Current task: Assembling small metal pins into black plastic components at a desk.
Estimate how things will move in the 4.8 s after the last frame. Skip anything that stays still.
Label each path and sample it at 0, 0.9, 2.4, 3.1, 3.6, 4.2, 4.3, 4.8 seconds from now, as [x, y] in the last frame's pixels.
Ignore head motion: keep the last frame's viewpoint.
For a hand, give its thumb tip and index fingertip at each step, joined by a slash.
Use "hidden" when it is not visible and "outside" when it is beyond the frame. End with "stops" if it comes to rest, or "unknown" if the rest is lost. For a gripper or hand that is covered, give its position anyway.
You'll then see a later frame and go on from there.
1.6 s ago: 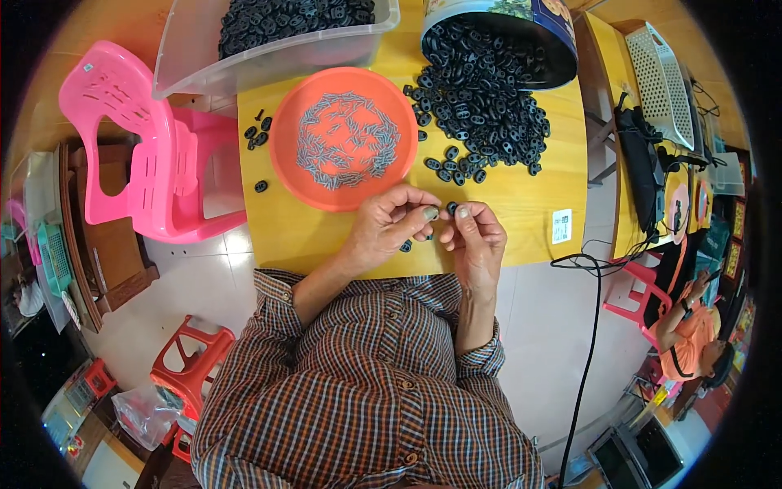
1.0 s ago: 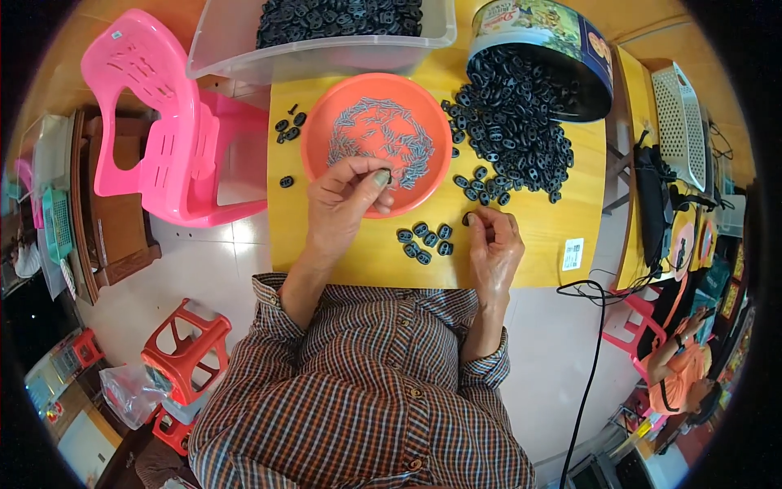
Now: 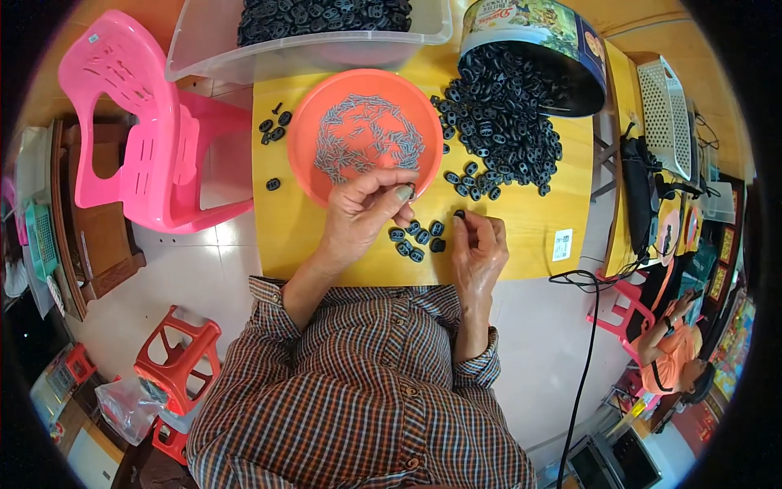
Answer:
black oval plastic shell: [459, 214] [463, 226] [472, 226] [460, 215] stops
black oval plastic shell: [461, 189] [461, 189] [461, 189] [461, 189] [467, 190] [468, 213] stops
small black plastic plunger: [411, 191] [448, 214] [450, 215] [439, 208] [437, 209] [443, 212] stops
left hand: [402, 193]/[411, 174] [442, 221]/[452, 206] [442, 224]/[452, 210] [434, 216]/[441, 201] [430, 217]/[439, 201] [437, 219]/[445, 204] [437, 221]/[446, 206] [444, 222]/[451, 205]
right hand: [463, 222]/[469, 215] [473, 229]/[465, 228] [481, 229]/[473, 220] [469, 215]/[472, 207] [470, 200]/[476, 195] [479, 218]/[474, 214] [473, 220]/[473, 215] [467, 227]/[469, 210]

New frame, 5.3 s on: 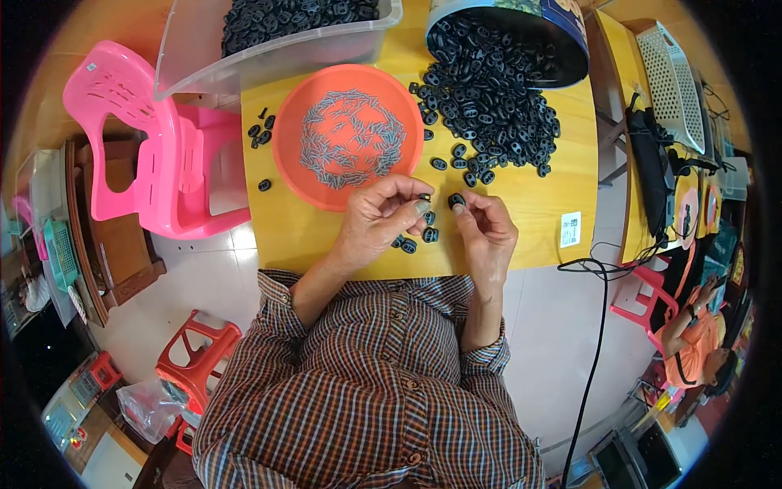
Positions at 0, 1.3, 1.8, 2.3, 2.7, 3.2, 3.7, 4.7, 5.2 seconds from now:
small black plastic plunger: [424, 198] [446, 212] [454, 209] [447, 206] [446, 206] [445, 205] [449, 211] [446, 215] [445, 215]
small metal spring pins: hidden hidden hidden hidden hidden hidden [403, 196] [437, 213] [438, 213]
left hand: [419, 205]/[427, 192] [433, 213]/[439, 212] [380, 184]/[380, 177] [363, 189]/[364, 174] [371, 208]/[368, 182] [374, 203]/[372, 196] [395, 203]/[398, 196] [427, 211]/[434, 197] [425, 212]/[433, 203]
right hand: [460, 210]/[464, 196] [452, 219]/[454, 216] [461, 212]/[458, 210] [452, 213]/[452, 209] [451, 213]/[452, 210] [450, 212]/[450, 209] [459, 212]/[454, 216] [454, 218]/[449, 220] [451, 223]/[450, 225]

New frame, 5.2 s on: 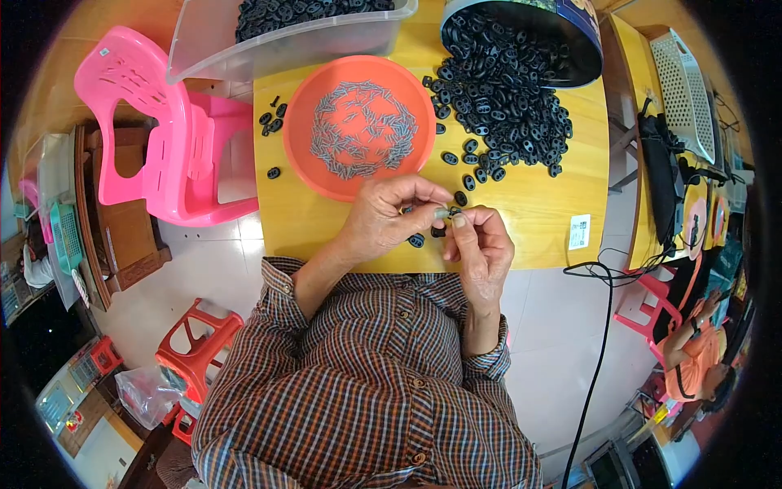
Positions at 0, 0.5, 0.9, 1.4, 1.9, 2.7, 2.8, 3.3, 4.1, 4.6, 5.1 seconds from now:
black oval plastic shell: [461, 198] [461, 198] [461, 198] [461, 198] [461, 198] [466, 199] [467, 199] [469, 198] [480, 198] stops
small black plastic plunger: [455, 211] [454, 211] [459, 207] [459, 211] [509, 204] [499, 206] [499, 205] [500, 206] [502, 204] [506, 209] [502, 215]
small metal spring pins: [447, 209] [447, 210] [452, 206] [455, 210] [504, 203] [493, 203] [493, 202] [493, 203] [497, 201] [500, 206] [496, 211]
left hand: [435, 207]/[443, 198] [437, 208]/[445, 198] [443, 206]/[448, 201] [445, 208]/[448, 208] [423, 176]/[431, 169] [448, 204]/[465, 189] [451, 201]/[464, 188] [454, 199]/[464, 188] [471, 204]/[486, 187] [471, 210]/[483, 189] [469, 210]/[478, 189]
right hand: [460, 219]/[459, 221] [461, 218]/[457, 222] [465, 214]/[460, 217] [463, 219]/[461, 222] [516, 209]/[510, 214] [506, 212]/[499, 216] [506, 212]/[500, 217] [507, 212]/[500, 216] [509, 210]/[502, 211] [513, 216]/[506, 216] [509, 221]/[503, 220]

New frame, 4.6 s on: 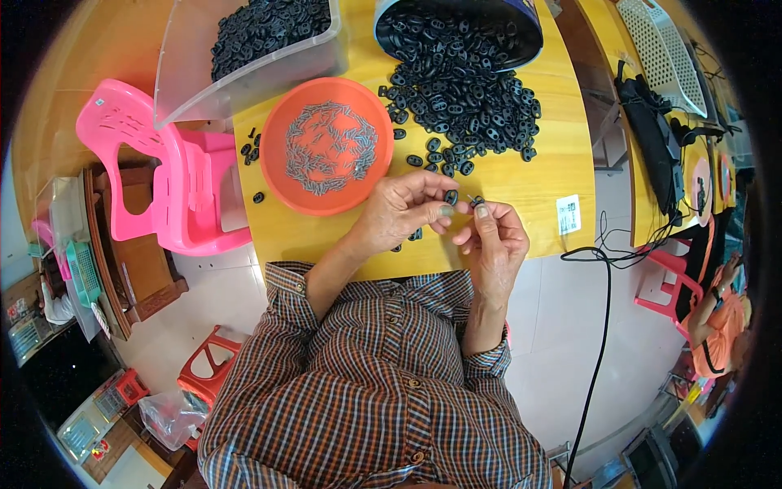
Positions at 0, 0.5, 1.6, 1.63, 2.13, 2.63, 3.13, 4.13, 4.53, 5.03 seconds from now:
black oval plastic shell: [451, 197] [448, 197] [452, 202] [452, 202] [450, 208] [445, 215] [448, 226] [416, 221] stops
small black plastic plunger: [478, 202] [473, 208] [462, 206] [462, 206] [458, 209] [451, 218] hidden hidden hidden hidden
left hand: [443, 208]/[453, 185] [441, 208]/[448, 186] [445, 214]/[454, 191] [446, 214]/[454, 191] [444, 219]/[453, 196] [440, 224]/[450, 207] [442, 236]/[454, 219] [352, 175]/[351, 164] [345, 174]/[345, 168] [335, 168]/[335, 161]
right hand: [486, 207]/[480, 209] [481, 213]/[476, 213] [469, 213]/[466, 218] [469, 213]/[466, 218] [466, 214]/[461, 220] [458, 222]/[455, 222] [459, 229]/[458, 232] [430, 226]/[433, 227] [442, 213]/[445, 214] [443, 210]/[448, 211]

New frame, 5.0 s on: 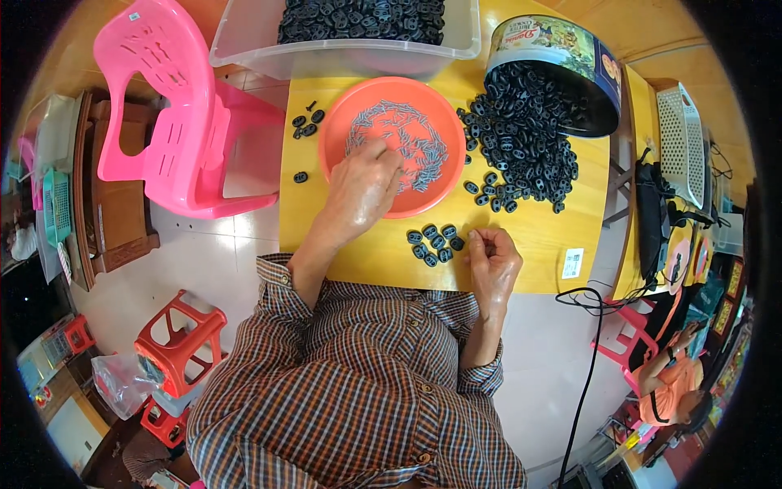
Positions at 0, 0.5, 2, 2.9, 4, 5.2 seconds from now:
black oval plastic shell: [481, 199] [481, 199] [492, 215] [488, 223] [493, 211] [493, 211]
left hand: [393, 170]/[396, 164] [404, 175]/[406, 169] [468, 216]/[477, 205] [477, 221]/[484, 212] [476, 218]/[480, 212] [468, 216]/[477, 211]
right hand: [476, 235]/[479, 237] [477, 235]/[478, 239] [503, 221]/[493, 220] [493, 233]/[492, 222] [504, 219]/[509, 217] [526, 219]/[515, 221]

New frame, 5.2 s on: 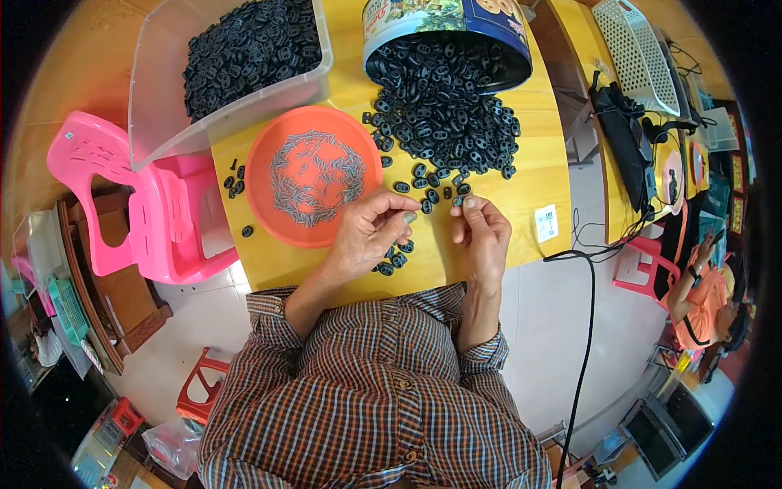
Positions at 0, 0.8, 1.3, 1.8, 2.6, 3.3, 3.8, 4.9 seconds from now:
small black plastic plunger: [459, 200] [431, 222] stops
right hand: [473, 198]/[462, 203] [438, 222]/[437, 227] [443, 225]/[441, 226] [444, 224]/[438, 230] [442, 224]/[436, 229] [439, 226]/[435, 229] [442, 222]/[436, 225] [440, 227]/[438, 232]

